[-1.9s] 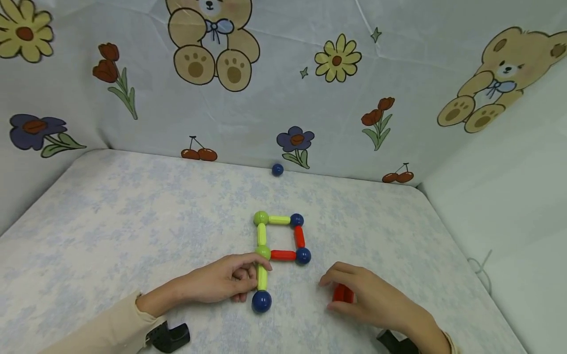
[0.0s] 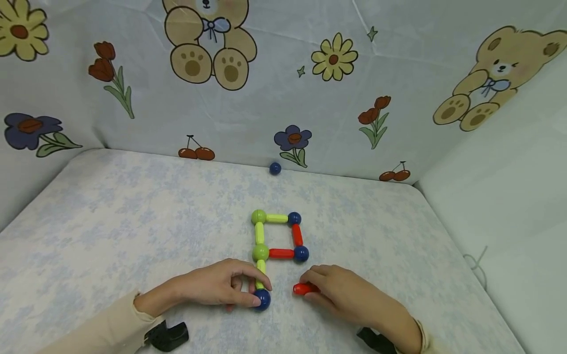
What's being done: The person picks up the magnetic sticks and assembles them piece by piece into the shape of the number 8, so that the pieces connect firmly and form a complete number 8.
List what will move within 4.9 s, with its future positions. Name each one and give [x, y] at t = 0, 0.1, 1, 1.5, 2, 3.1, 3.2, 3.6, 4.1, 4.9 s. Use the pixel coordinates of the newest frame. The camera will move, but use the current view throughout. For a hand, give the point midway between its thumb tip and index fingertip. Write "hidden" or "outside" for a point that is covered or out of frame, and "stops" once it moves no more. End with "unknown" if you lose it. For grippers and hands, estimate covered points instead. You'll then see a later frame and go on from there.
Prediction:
red magnetic stick: [307, 289] [302, 291] [288, 298] [287, 298] [283, 300] stops
left hand: [268, 297] [268, 297] [268, 297] [267, 297] [267, 297] [272, 312] stops
right hand: [306, 295] [301, 296] [289, 303] [286, 305] [284, 305] [294, 298] [296, 293] [301, 274] [302, 238] [287, 183]

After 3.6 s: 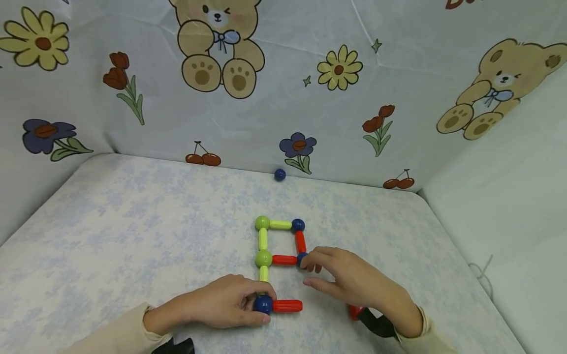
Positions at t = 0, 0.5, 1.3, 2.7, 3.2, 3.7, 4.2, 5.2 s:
blue magnetic ball: [263, 306] [264, 305] [261, 303] [260, 302] [259, 301] [259, 300] [256, 299] [254, 297]
blue magnetic ball: [280, 175] [280, 175] [280, 175] [292, 200] [318, 240] [308, 288] [303, 296] [300, 304]
left hand: [277, 316] [276, 316] [275, 313] [274, 314] [273, 312] [272, 312] [269, 310] [267, 309]
right hand: [305, 279] [306, 243] [291, 189] [295, 205] [315, 246] [304, 297] [296, 305] [293, 298]

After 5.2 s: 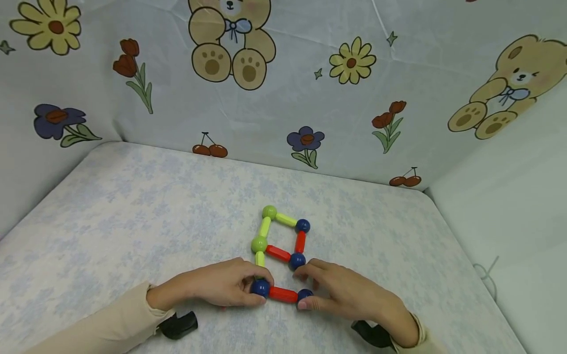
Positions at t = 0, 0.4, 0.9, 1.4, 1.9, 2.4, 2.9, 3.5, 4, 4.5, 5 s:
red magnetic stick: [357, 298] [357, 298] [357, 298] [357, 298] [362, 290] [330, 267] [311, 270] [304, 273] [302, 272] [300, 268] hidden
right hand: [298, 292] [299, 285] [306, 280] [341, 295] [358, 297] [328, 273] [308, 276] [302, 276] [300, 268] [299, 260] unknown

